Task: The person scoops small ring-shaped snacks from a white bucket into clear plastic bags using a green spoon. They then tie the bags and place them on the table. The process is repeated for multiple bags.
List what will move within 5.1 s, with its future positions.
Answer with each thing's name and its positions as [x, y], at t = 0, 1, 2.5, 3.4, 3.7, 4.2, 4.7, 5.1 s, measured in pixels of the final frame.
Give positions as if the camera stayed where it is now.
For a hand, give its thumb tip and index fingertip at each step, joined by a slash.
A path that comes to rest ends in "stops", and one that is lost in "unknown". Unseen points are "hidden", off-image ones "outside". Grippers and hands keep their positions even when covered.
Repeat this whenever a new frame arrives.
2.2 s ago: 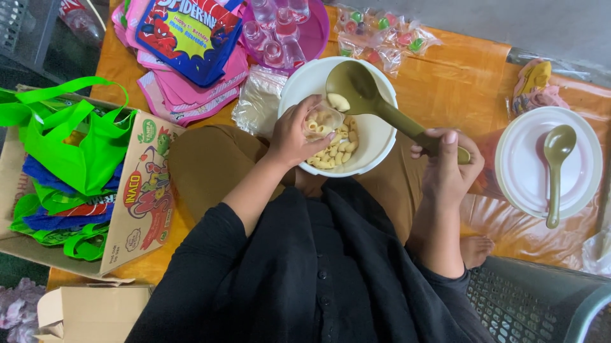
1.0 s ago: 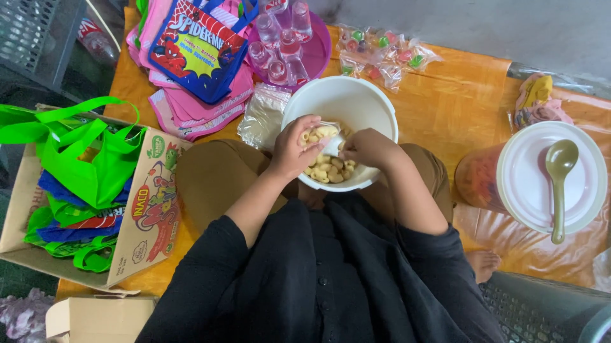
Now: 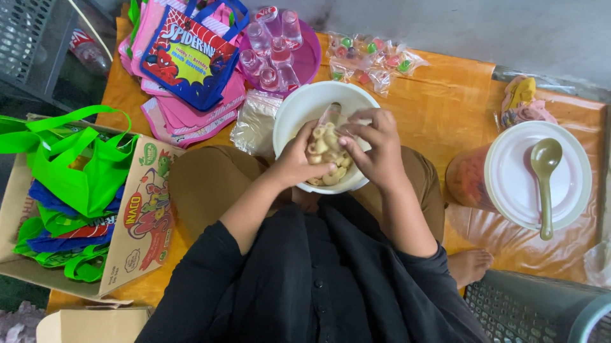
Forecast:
clear plastic zip bag: [325, 141] [320, 134] [320, 139] [321, 139] [322, 139] [322, 140] [322, 142] [327, 196]
left hand: [335, 172]/[325, 124] [323, 141]/[325, 120] [320, 134]/[318, 129] [325, 136]/[325, 132] [318, 128]/[317, 125] [320, 131]/[320, 132] [318, 133]/[316, 136] [304, 160]/[306, 151]
right hand: [338, 137]/[340, 130] [330, 137]/[332, 124] [331, 134]/[335, 134] [330, 137]/[334, 136] [334, 133]/[338, 134] [328, 137]/[333, 134] [331, 137]/[334, 137] [353, 178]/[355, 195]

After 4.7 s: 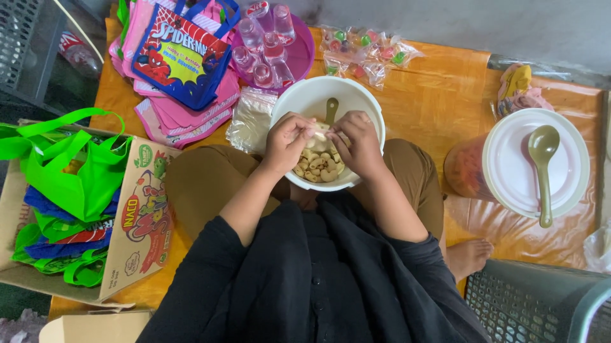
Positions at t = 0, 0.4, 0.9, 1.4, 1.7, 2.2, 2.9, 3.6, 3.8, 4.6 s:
clear plastic zip bag: [319, 137] [325, 192] [369, 26] stops
clear plastic zip bag: hidden hidden hidden hidden hidden [242, 100] [301, 148] [405, 130] [404, 139] [320, 193]
clear plastic zip bag: hidden hidden hidden hidden hidden [241, 102] [273, 150] [241, 101] [252, 112] hidden
left hand: [314, 128]/[312, 131] [300, 155]/[303, 146] [239, 125]/[233, 117] [261, 140]/[256, 130] [260, 138]/[260, 136] [231, 111]/[223, 107] [245, 150]/[241, 144] [214, 118]/[205, 111] [233, 123]/[226, 119] [307, 193]/[315, 148]
right hand: [328, 132]/[331, 132] [351, 172]/[353, 190] [414, 136]/[406, 126] [404, 151]/[402, 145] [404, 150]/[402, 144] [406, 151]/[403, 145] [339, 136]/[339, 114] [432, 129]/[429, 131] [430, 135]/[428, 137] [335, 207]/[336, 199]

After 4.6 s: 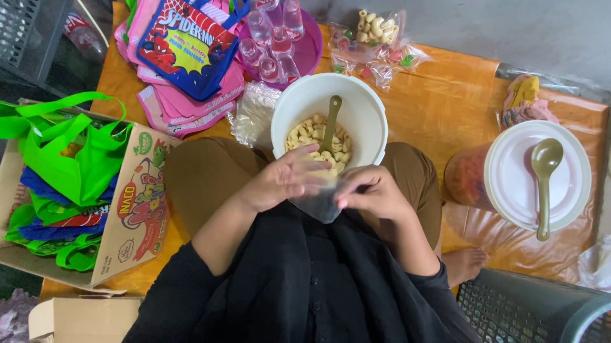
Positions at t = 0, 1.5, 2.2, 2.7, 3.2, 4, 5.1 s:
clear plastic zip bag: [320, 195] [316, 164] [372, 133] [395, 102] [372, 138] [320, 189] [295, 123]
left hand: [307, 194]/[318, 149] [288, 169]/[277, 170] [279, 177]/[283, 153] [318, 226]/[316, 170] [287, 181]/[287, 170] [319, 220]/[336, 166] [304, 127]/[298, 124]
right hand: [334, 210]/[336, 202] [355, 170]/[360, 167] [390, 160]/[392, 151] [413, 151]/[411, 148] [392, 155]/[386, 147] [322, 218]/[310, 212] [323, 124]/[326, 117]

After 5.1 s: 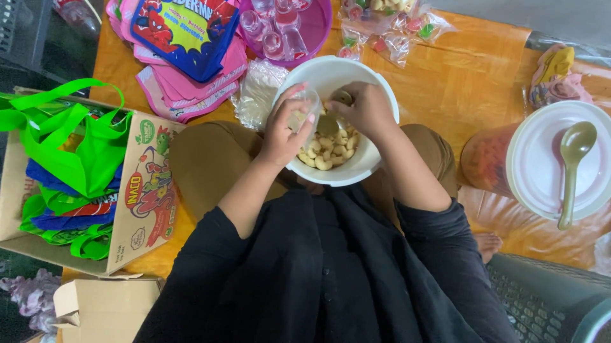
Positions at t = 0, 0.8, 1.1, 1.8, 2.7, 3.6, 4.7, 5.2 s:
green plastic spoon: [334, 111] [344, 140] [369, 149] [393, 138] [401, 116] [328, 133] [337, 132] [337, 129]
clear plastic zip bag: [302, 111] [304, 113] [302, 114] [306, 119] [314, 122] [311, 116] [302, 112] [306, 114]
left hand: [312, 115]/[305, 113] [309, 124]/[298, 94] [313, 125]/[300, 82] [324, 132]/[294, 81] [328, 138]/[316, 91] [314, 123]/[290, 136] [321, 127]/[301, 81] [323, 129]/[305, 87]
right hand: [332, 109]/[335, 102] [340, 136]/[344, 134] [393, 133]/[385, 134] [455, 125]/[441, 130] [474, 147]/[459, 139] [333, 138]/[333, 137] [337, 144]/[335, 140] [340, 134]/[340, 132]

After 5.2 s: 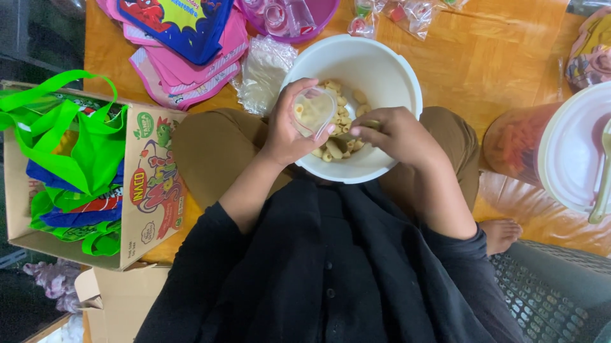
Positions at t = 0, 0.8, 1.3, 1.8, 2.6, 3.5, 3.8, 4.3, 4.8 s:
green plastic spoon: [350, 133] [410, 125] [351, 138] [343, 140] [424, 117] [337, 149] [358, 139] [338, 147] [343, 146]
left hand: [333, 126]/[313, 80] [335, 131]/[318, 85] [328, 122]/[316, 88] [330, 123]/[315, 87] [331, 127]/[314, 84] [332, 127]/[315, 86] [331, 128]/[318, 87] [329, 126]/[315, 89] [329, 129]/[314, 92]
right hand: [353, 130]/[353, 126] [491, 178]/[471, 164] [359, 144]/[357, 138] [338, 140]/[335, 137] [509, 169]/[486, 157] [339, 151]/[333, 147] [363, 138]/[362, 133] [334, 152]/[331, 150] [346, 140]/[342, 135]

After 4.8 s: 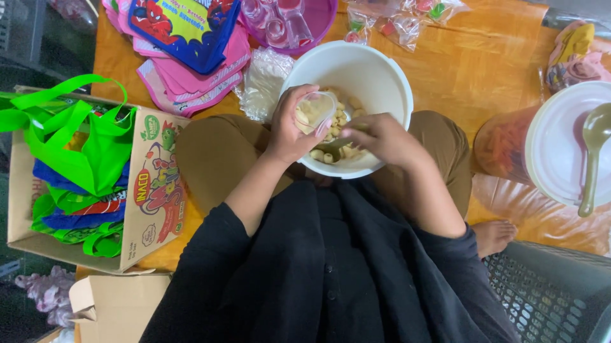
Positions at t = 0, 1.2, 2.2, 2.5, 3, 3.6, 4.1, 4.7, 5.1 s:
green plastic spoon: [342, 141] [413, 119] [356, 135] [389, 136] [404, 120] [404, 121] [348, 117] [361, 143] [397, 132]
left hand: [328, 123]/[315, 88] [334, 128]/[320, 91] [330, 121]/[306, 78] [329, 122]/[306, 80] [330, 125]/[311, 82] [333, 127]/[317, 86] [327, 126]/[309, 82] [330, 125]/[312, 84] [330, 124]/[314, 84]
right hand: [345, 134]/[340, 131] [491, 144]/[470, 142] [352, 130]/[354, 127] [436, 116]/[421, 124] [473, 111]/[455, 119] [483, 162]/[452, 155] [353, 117]/[354, 114] [376, 129]/[377, 131] [466, 117]/[456, 125]

